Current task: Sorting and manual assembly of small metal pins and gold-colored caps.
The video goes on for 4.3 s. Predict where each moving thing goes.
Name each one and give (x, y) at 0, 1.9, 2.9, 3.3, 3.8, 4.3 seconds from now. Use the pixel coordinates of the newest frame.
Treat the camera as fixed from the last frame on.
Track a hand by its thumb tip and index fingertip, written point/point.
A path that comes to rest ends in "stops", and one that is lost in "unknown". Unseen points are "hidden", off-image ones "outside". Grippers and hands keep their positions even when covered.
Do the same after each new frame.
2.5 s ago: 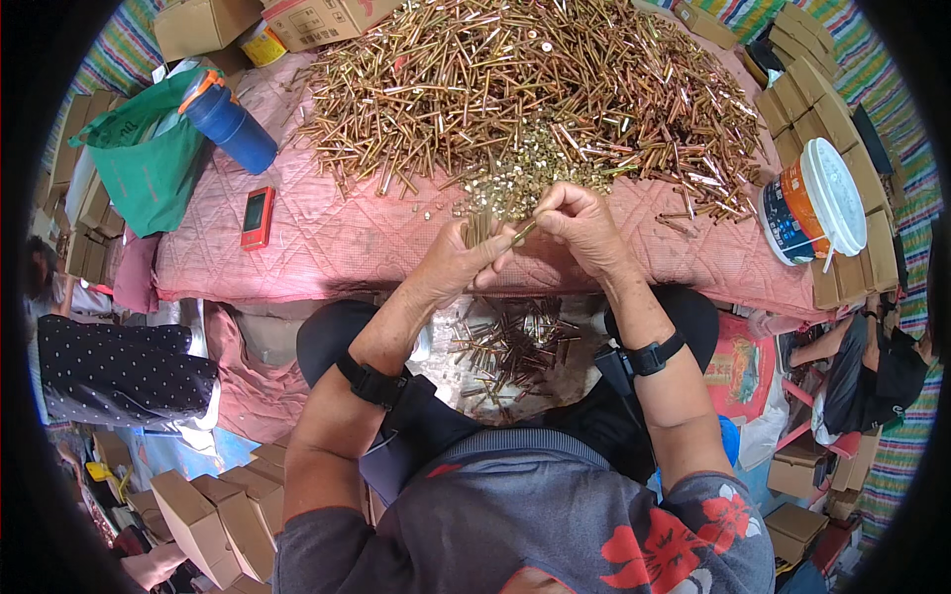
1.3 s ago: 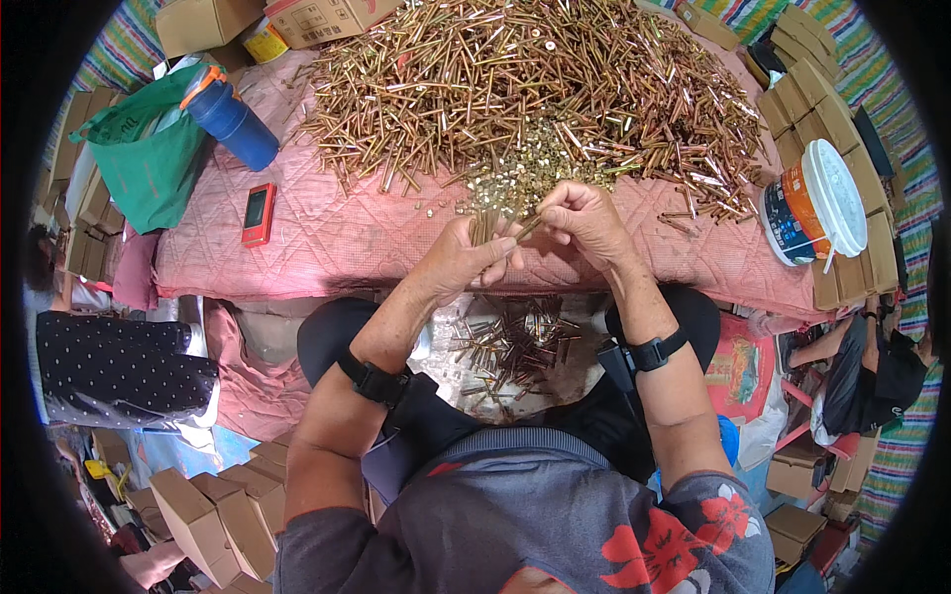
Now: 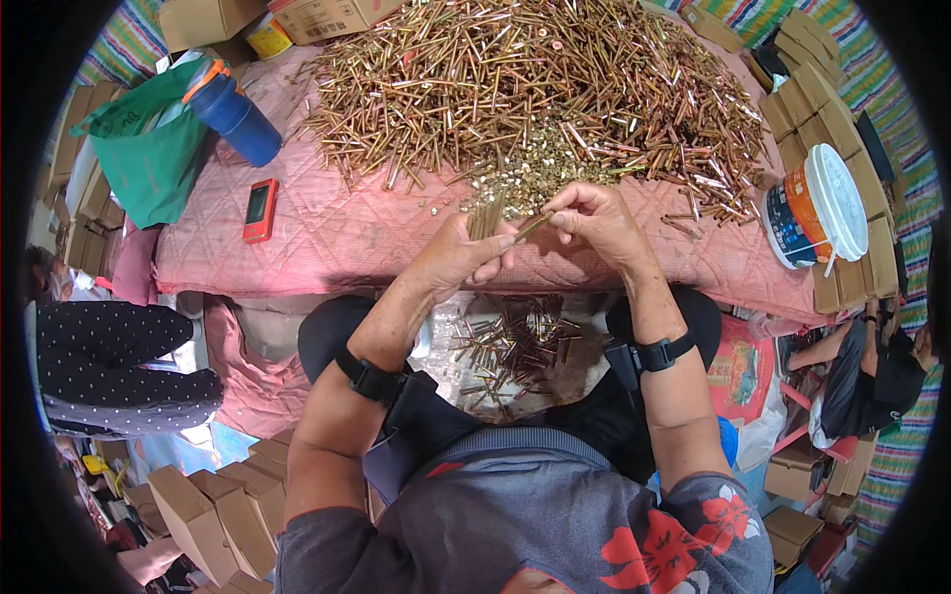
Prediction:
brass-colored metal pin: (532, 226) (528, 236) (526, 239) (526, 236) (536, 249) hidden
right hand: (555, 218)/(549, 210) (545, 223)/(547, 222) (536, 220)/(542, 224) (535, 223)/(548, 226) (539, 232)/(551, 239) (640, 180)/(635, 173)

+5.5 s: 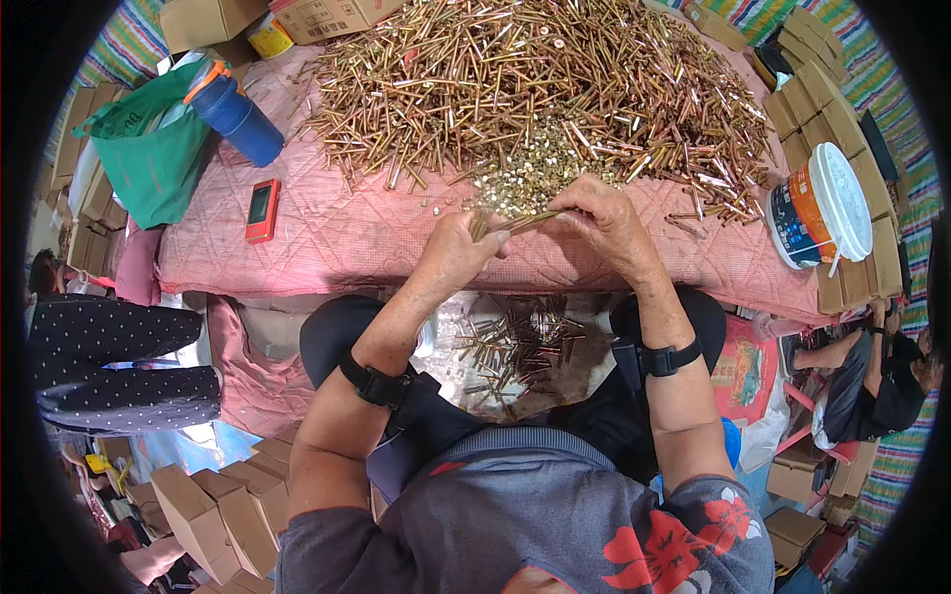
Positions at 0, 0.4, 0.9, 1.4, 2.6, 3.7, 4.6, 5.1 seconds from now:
bundle of metal pins: (478, 226) (481, 221) (451, 207) (456, 210) (473, 221) (475, 224) stops
brass-colored metal pin: (532, 220) (532, 223) (491, 202) (505, 199) (529, 226) stops
left hand: (504, 235)/(505, 238) (519, 225)/(523, 228) (487, 203)/(489, 199) (493, 210)/(491, 205) (510, 228)/(511, 237) (511, 231)/(513, 233) (511, 228)/(512, 240) (512, 234)/(521, 243)
right hand: (561, 219)/(557, 203) (541, 219)/(543, 214) (539, 218)/(540, 208) (546, 215)/(548, 206) (552, 215)/(548, 204) (548, 218)/(545, 211) stops

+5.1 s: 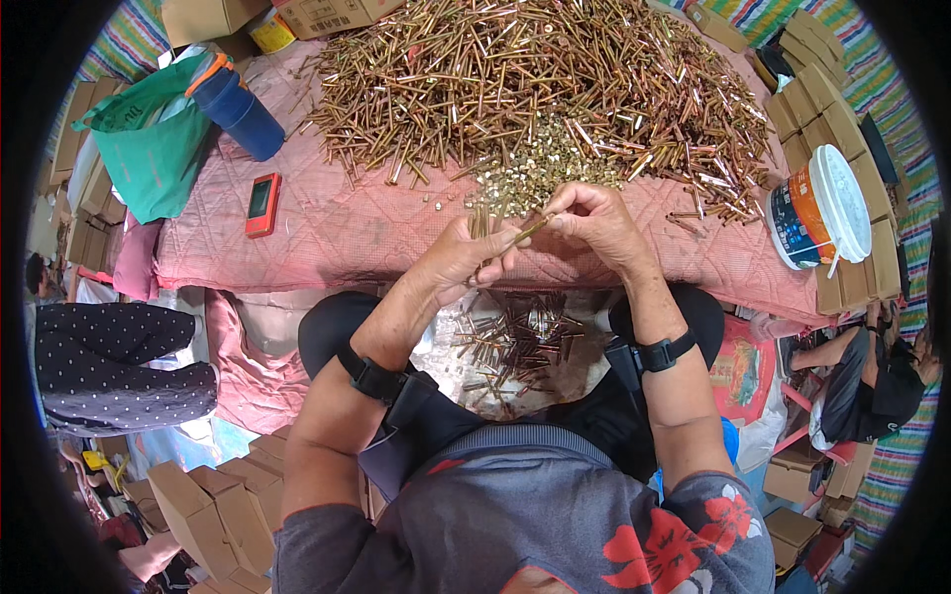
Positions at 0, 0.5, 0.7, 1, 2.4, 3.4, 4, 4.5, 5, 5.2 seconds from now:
bundle of metal pins: (481, 226) (481, 223) (482, 223) (478, 221) (457, 203) (494, 209) (506, 213) (516, 223) (541, 224) (541, 221)
left hand: (515, 230)/(523, 240) (517, 228)/(520, 236) (517, 228)/(519, 237) (512, 227)/(517, 235) (485, 192)/(492, 203) (526, 207)/(530, 217) (534, 225)/(536, 220) (542, 236)/(546, 229) (563, 238)/(565, 233) (567, 235)/(567, 231)
right hand: (552, 222)/(547, 215) (544, 216)/(547, 217) (543, 212)/(550, 217) (543, 209)/(551, 221) (502, 146)/(483, 113) (588, 173)/(582, 158) (714, 176)/(727, 160) (699, 170)/(724, 166) (617, 163)/(634, 136) (588, 185)/(593, 141)

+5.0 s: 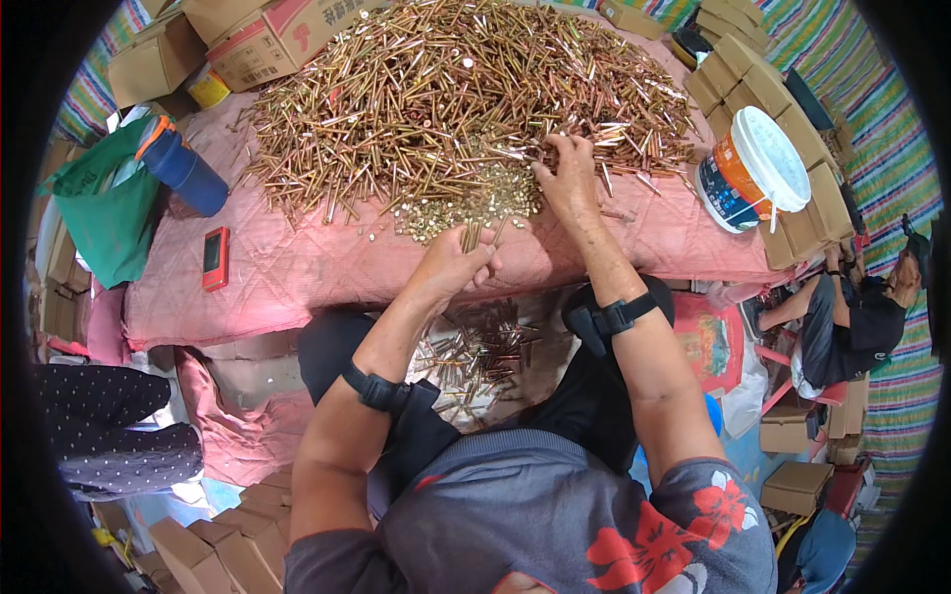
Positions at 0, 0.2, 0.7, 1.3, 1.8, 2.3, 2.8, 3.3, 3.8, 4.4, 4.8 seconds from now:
bundle of metal pins: (471, 238) (470, 235) (494, 240) (467, 224) (459, 247) (460, 249) (463, 245) (450, 240) (455, 244) stops
brass-colored metal pin: (498, 233) (500, 229) (520, 239) (499, 223) (500, 240) (504, 240) (504, 240) (489, 236) (499, 239) (502, 243) (504, 247)
left hand: (493, 247)/(496, 242) (496, 244)/(497, 239) (518, 255)/(515, 250) (496, 232)/(499, 235) (489, 258)/(485, 252) (490, 262)/(491, 258) (495, 255)/(498, 245) (481, 246)/(482, 238) (486, 251)/(489, 243) (487, 255)/(491, 251) (492, 260)/(495, 258)
right hand: (538, 167)/(551, 138) (512, 193)/(511, 151) (578, 190)/(573, 172) (552, 217)/(548, 210) (548, 196)/(546, 194) (535, 205)/(533, 206) (506, 239)/(504, 237) (525, 229)/(524, 219) (524, 224)/(524, 221) (522, 228)/(517, 224) (514, 226)/(515, 225)

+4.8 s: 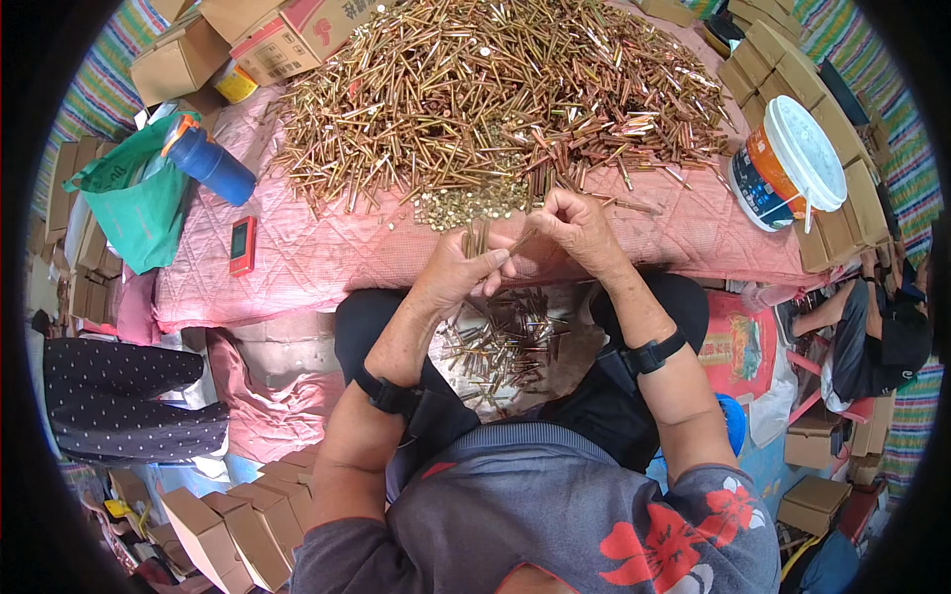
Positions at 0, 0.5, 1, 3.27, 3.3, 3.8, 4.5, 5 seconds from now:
bundle of metal pins: (474, 241) (472, 244) (483, 258) (438, 231) (438, 229) (444, 228) (457, 232) (460, 237)
brass-colored metal pin: (522, 239) (521, 248) (524, 261) hidden hidden hidden hidden hidden
brass-colored metal pin: hidden hidden hidden (478, 211) (478, 209) (486, 214) (506, 222) (507, 233)
left hand: (507, 252)/(512, 250) (505, 256)/(511, 255) (512, 271)/(517, 267) (470, 221)/(480, 224) (468, 219)/(477, 221) (476, 223)/(482, 226) (490, 232)/(498, 234) (491, 237)/(499, 245)
right hand: (531, 218)/(533, 217) (536, 229)/(539, 232) (526, 242)/(536, 239) (544, 204)/(544, 204) (548, 202)/(548, 203) (541, 219)/(537, 212) (526, 207)/(521, 201) (526, 218)/(521, 212)

